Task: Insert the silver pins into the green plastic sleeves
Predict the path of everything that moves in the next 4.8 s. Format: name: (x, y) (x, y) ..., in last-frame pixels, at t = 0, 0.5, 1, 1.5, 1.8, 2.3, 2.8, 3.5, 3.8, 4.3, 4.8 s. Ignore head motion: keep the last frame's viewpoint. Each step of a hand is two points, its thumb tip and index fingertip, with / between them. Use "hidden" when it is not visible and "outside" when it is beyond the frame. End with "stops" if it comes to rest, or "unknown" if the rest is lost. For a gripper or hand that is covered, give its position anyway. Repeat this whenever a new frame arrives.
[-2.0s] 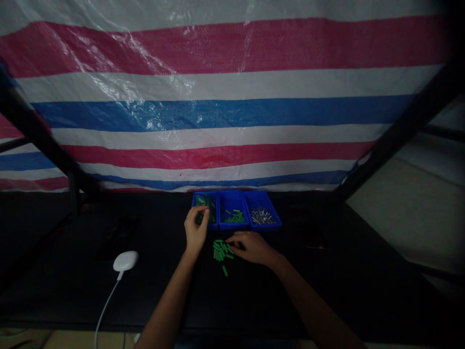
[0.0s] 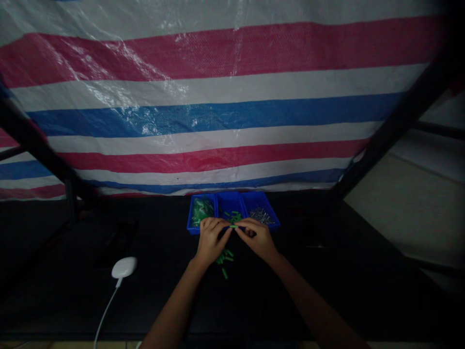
left hand: (231, 230)/(233, 226) (232, 232)/(233, 227) (235, 234)/(237, 230) (231, 231)/(233, 227) (231, 231)/(233, 226) (232, 232)/(234, 228) (231, 231)/(233, 227) (232, 232)/(234, 229) (229, 229)/(231, 226) (225, 226)/(227, 223) (217, 220)/(218, 218)
right hand: (238, 229)/(234, 226) (236, 230)/(233, 228) (236, 232)/(233, 230) (237, 229)/(234, 228) (236, 231)/(234, 229) (235, 232)/(234, 229) (236, 230)/(234, 228) (236, 230)/(233, 228) (241, 224)/(239, 221) (243, 222)/(239, 219) (232, 254)/(227, 250)

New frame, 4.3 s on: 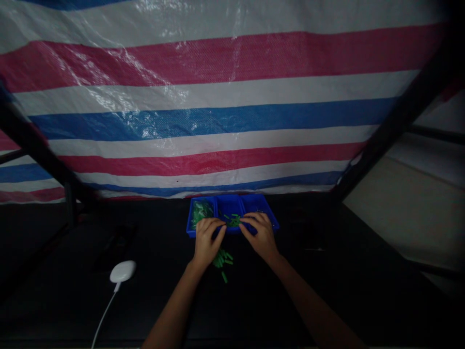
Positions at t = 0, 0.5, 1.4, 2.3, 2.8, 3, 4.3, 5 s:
green plastic sleeve: hidden hidden (230, 244) (233, 232) (233, 231) (234, 229) (236, 233) (232, 229)
left hand: (224, 229)/(226, 225) (216, 223)/(218, 221) (218, 225)/(220, 222) (234, 237)/(235, 235) (233, 236)/(235, 233) (232, 235)/(234, 232) (235, 238)/(235, 235) (229, 231)/(230, 231)
right hand: (242, 225)/(239, 222) (231, 257)/(227, 254) (232, 247)/(229, 248) (233, 235)/(233, 232) (234, 234)/(234, 232) (235, 232)/(234, 229) (235, 236)/(231, 232) (236, 231)/(233, 229)

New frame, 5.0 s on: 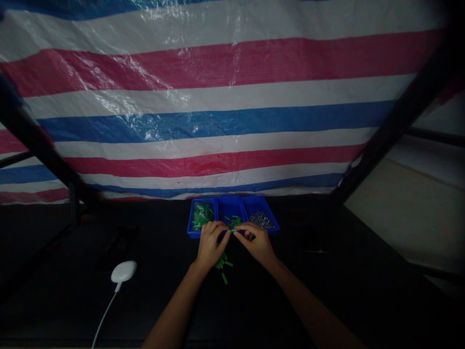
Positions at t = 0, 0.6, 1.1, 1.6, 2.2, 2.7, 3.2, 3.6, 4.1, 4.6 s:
left hand: (229, 233)/(231, 232) (234, 237)/(235, 234) (230, 233)/(231, 228) (220, 226)/(221, 222) (213, 221)/(215, 219) (216, 223)/(217, 221) (220, 224)/(221, 223) (224, 228)/(226, 226) (234, 236)/(234, 236) (232, 235)/(232, 237)
right hand: (236, 233)/(234, 231) (235, 234)/(233, 232) (241, 227)/(238, 225) (243, 225)/(241, 224) (230, 263)/(225, 252) (226, 265)/(218, 254) (227, 263)/(221, 257) (234, 238)/(229, 231) (238, 235)/(235, 224) (238, 235)/(230, 230)

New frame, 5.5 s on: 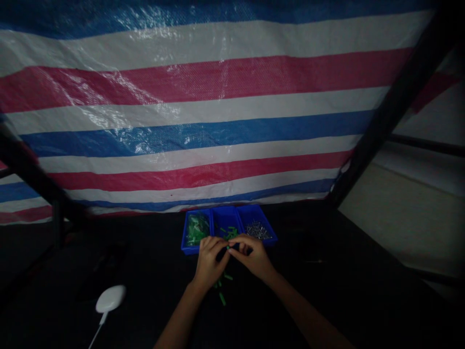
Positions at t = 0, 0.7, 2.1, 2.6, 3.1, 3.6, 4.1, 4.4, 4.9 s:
green plastic sleeve: (228, 246) (230, 244) (230, 244) (237, 235) hidden hidden hidden hidden hidden
left hand: (229, 250)/(231, 246) (227, 249)/(230, 246) (226, 249)/(230, 247) (221, 245)/(224, 242) (210, 239)/(214, 235) stops
right hand: (231, 250)/(229, 245) (235, 247)/(231, 245) (234, 245)/(231, 245) (240, 236)/(238, 236) (233, 251)/(228, 250) (219, 265)/(215, 261) (220, 263)/(218, 265) (220, 263)/(219, 266) (223, 252)/(219, 251)

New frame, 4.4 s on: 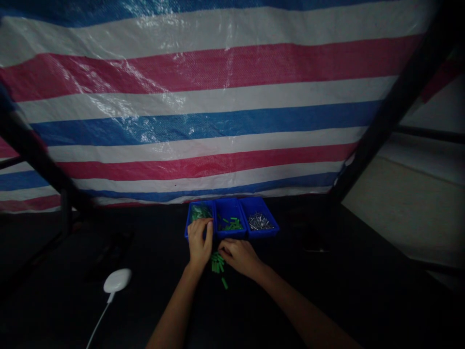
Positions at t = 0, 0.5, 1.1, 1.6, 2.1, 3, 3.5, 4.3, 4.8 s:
green plastic sleeve: hidden (219, 240) (228, 228) (228, 228) (226, 227) (228, 229) (230, 230) (230, 229) (234, 225)
left hand: (210, 225)/(214, 222) (211, 225)/(215, 223) (227, 234)/(228, 233) (226, 234)/(229, 225) (225, 232)/(227, 225) (226, 234)/(227, 230) (229, 235)/(230, 232) (228, 233)/(229, 230) (221, 229)/(223, 223)
right hand: (222, 250)/(220, 254) (225, 239)/(221, 239) (231, 228)/(230, 229) (230, 228)/(228, 229) (229, 231)/(227, 230) (230, 234)/(228, 231) (233, 232)/(231, 231) (233, 234)/(229, 229) (236, 228)/(236, 226)

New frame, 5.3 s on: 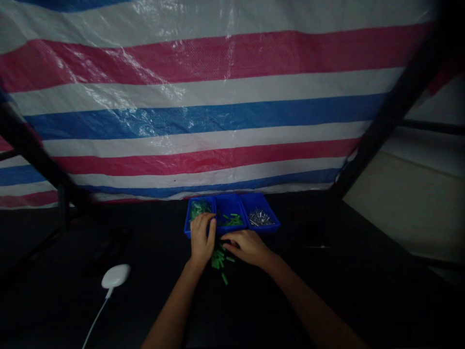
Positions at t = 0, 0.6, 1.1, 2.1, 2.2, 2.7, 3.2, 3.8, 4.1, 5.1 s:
green plastic sleeve: hidden (221, 245) (234, 222) (231, 225) stops
left hand: (214, 222)/(217, 217) (213, 221)/(216, 217) (220, 224)/(221, 222) (230, 230)/(229, 227) (230, 230)/(231, 223) (230, 231)/(232, 226) (230, 231)/(231, 228) (231, 234)/(232, 230) (230, 231)/(231, 226) (230, 230)/(231, 226)
right hand: (226, 244)/(221, 241) (224, 248)/(222, 248) (236, 226)/(234, 224) (231, 230)/(230, 226) (231, 230)/(230, 226) (233, 230)/(231, 225) (232, 231)/(230, 226) (232, 230)/(232, 228) stops

